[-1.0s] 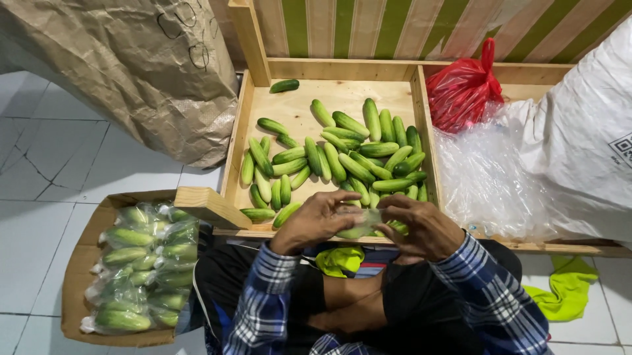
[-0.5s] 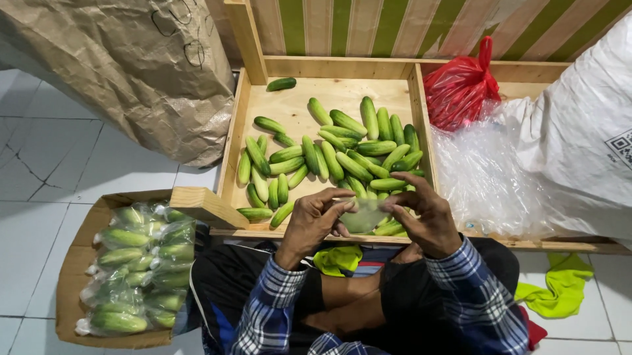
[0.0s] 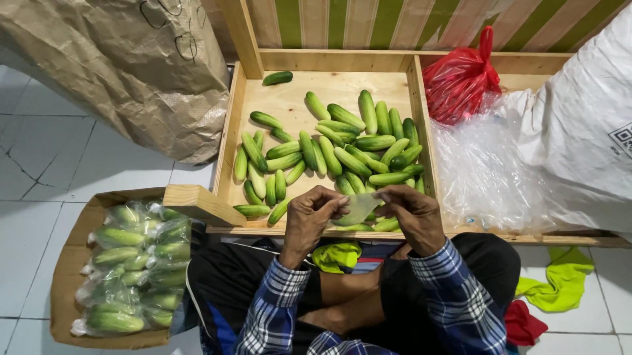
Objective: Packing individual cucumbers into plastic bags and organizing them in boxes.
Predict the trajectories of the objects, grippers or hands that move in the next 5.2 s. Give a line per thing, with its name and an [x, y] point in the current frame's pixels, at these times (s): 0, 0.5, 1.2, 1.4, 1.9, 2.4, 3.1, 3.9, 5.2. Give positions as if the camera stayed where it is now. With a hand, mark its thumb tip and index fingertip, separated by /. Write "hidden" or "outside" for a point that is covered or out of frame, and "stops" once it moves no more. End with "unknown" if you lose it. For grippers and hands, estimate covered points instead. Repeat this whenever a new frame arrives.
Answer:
small clear plastic bag with cucumber: [357, 209] [356, 211] [355, 213] [357, 222] [359, 231] [365, 223] [366, 222] [366, 230] [344, 262]
left hand: [349, 198]/[346, 199] [347, 206]/[341, 202] [357, 201]/[356, 198] [362, 205]/[361, 203] [371, 217]/[369, 212] [362, 214]/[367, 207] [364, 217]/[362, 211] [367, 224]/[361, 203] [358, 241]/[358, 236]
right hand: [381, 198]/[378, 190] [372, 203]/[371, 198] [365, 209]/[365, 202] [368, 215]/[370, 193] [367, 220]/[369, 211] [370, 209]/[375, 205] [373, 219]/[375, 208] [373, 231]/[372, 220] [367, 244]/[355, 238]

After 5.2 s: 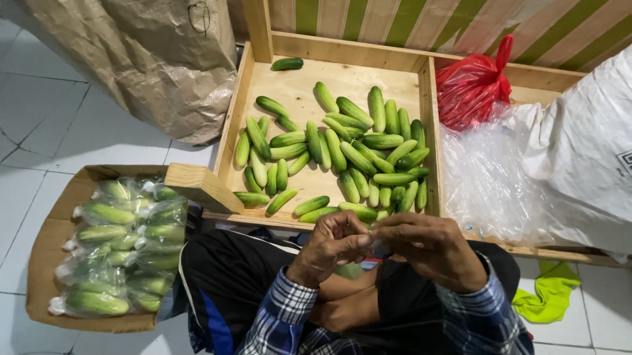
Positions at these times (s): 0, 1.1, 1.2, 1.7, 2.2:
small clear plastic bag with cucumber: [355, 260] [373, 268] [374, 270] [377, 270] [372, 212]
left hand: [370, 239]/[369, 234] [381, 240]/[376, 234] [383, 239]/[377, 239] [384, 238]/[381, 239] [371, 208]/[377, 206]
right hand: [383, 243]/[371, 237] [387, 244]/[383, 222] [391, 245]/[388, 227] [391, 242]/[389, 236] [380, 208]/[375, 197]

